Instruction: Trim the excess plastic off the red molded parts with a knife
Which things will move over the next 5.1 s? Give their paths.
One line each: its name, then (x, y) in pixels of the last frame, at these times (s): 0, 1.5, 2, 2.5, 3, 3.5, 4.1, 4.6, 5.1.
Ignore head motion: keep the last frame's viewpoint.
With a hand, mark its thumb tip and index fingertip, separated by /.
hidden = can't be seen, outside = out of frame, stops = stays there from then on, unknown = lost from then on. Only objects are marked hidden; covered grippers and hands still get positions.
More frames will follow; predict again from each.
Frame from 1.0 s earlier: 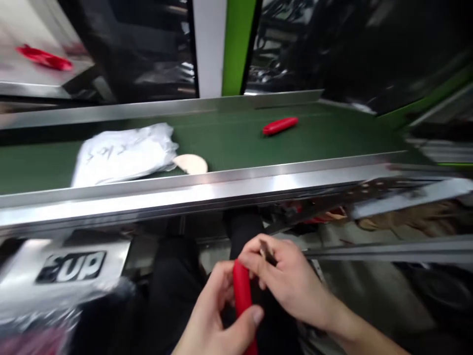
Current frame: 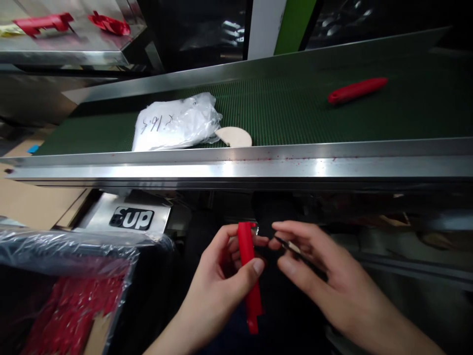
red molded plastic part: (250, 277) (247, 293) (250, 295) (248, 297) (248, 297) (249, 300) (248, 301) (250, 303) (245, 308)
craft knife with cream handle: (302, 257) (284, 234) (273, 248) (274, 255) (273, 249) (317, 256) (316, 253) (325, 257) (312, 249)
left hand: (267, 256)/(258, 236) (270, 278)/(262, 247) (262, 284)/(261, 245) (253, 284)/(264, 248) (255, 291)/(266, 253) (249, 289)/(272, 260) (247, 284)/(272, 265) (246, 282)/(271, 272) (250, 278)/(259, 267)
right hand: (283, 263)/(271, 236) (312, 253)/(289, 231) (305, 264)/(280, 249) (305, 265)/(281, 254) (305, 260)/(280, 247) (301, 262)/(277, 255) (298, 263)/(275, 255) (310, 272)/(280, 258) (296, 247)/(290, 227)

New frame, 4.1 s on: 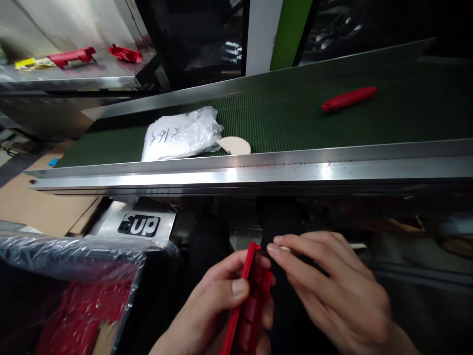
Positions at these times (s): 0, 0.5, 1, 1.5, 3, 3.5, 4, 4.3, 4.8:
red molded plastic part: (249, 301) (252, 304) (248, 311) (249, 301) (279, 126) stops
red molded plastic part: (349, 99) (349, 99) (349, 99) (349, 99) (349, 99) (300, 177) (230, 291) (225, 308) (226, 308)
craft knife with cream handle: (310, 251) (319, 255) (308, 249) (315, 235) hidden hidden hidden (234, 252) (238, 253)
left hand: (246, 280)/(270, 263) (246, 279)/(270, 271) (251, 278)/(260, 269) (259, 273)/(255, 257) (329, 86)/(315, 75) unknown
right hand: (296, 262)/(272, 253) (306, 270)/(278, 257) (294, 247)/(288, 228) (292, 219)/(296, 237) unknown

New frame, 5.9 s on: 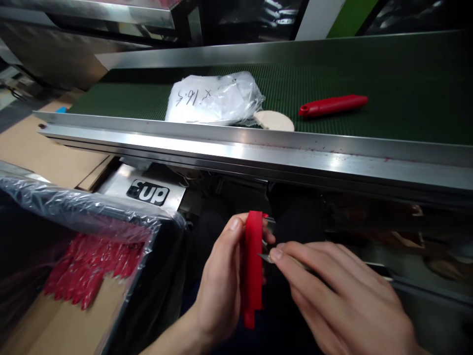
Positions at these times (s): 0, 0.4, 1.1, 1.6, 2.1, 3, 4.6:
red molded plastic part: (253, 268) (249, 250) (259, 274) (267, 274) (262, 285) (265, 308) (245, 240)
craft knife with cream handle: (303, 266) (294, 290) (327, 239) (344, 223) (341, 247) (354, 253) (293, 305)
left hand: (238, 218)/(265, 227) (237, 202)/(262, 214) (292, 262)/(275, 243) (301, 283)/(284, 265) (272, 269)/(292, 264) (261, 261)/(309, 289) (232, 197)/(256, 188)
right hand: (299, 274)/(273, 260) (294, 297)/(270, 287) (319, 252)/(290, 233) (331, 239)/(313, 220) (325, 261)/(296, 244) (334, 273)/(306, 262) (289, 310)/(260, 307)

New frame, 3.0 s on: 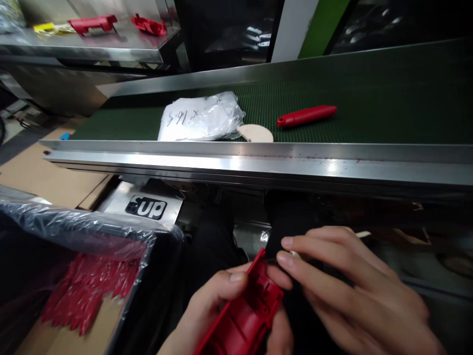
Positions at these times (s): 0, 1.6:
red molded plastic part: (246, 311) (229, 246)
craft knife with cream handle: (314, 250) (269, 304)
left hand: (243, 266)/(285, 288) (215, 207)/(238, 197)
right hand: (309, 272)/(279, 263) (268, 311)/(240, 309)

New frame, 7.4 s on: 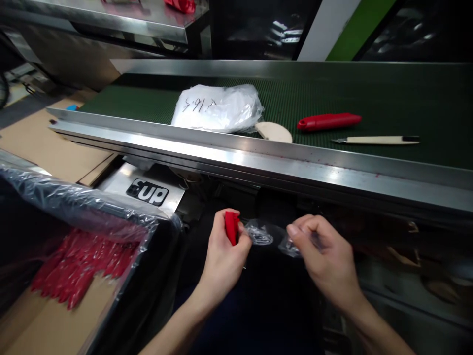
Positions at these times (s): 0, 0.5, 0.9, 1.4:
red molded plastic part: (231, 228) (257, 227) (276, 239) (259, 240)
small clear plastic bag: (272, 238) (275, 243) (252, 237) (247, 224)
left hand: (249, 230)/(240, 215) (247, 243)/(245, 210) (245, 221)/(245, 225) (239, 231)/(240, 232)
right hand: (288, 231)/(301, 247) (275, 227)/(268, 228) (310, 277)/(298, 267) (286, 268)/(272, 258)

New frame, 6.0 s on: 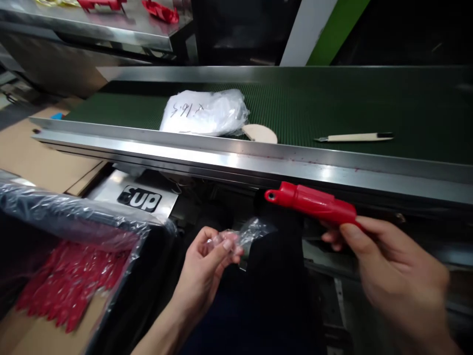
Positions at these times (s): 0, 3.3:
small clear plastic bag: (242, 237) (265, 224)
left hand: (231, 241)/(218, 250) (251, 233)/(253, 240)

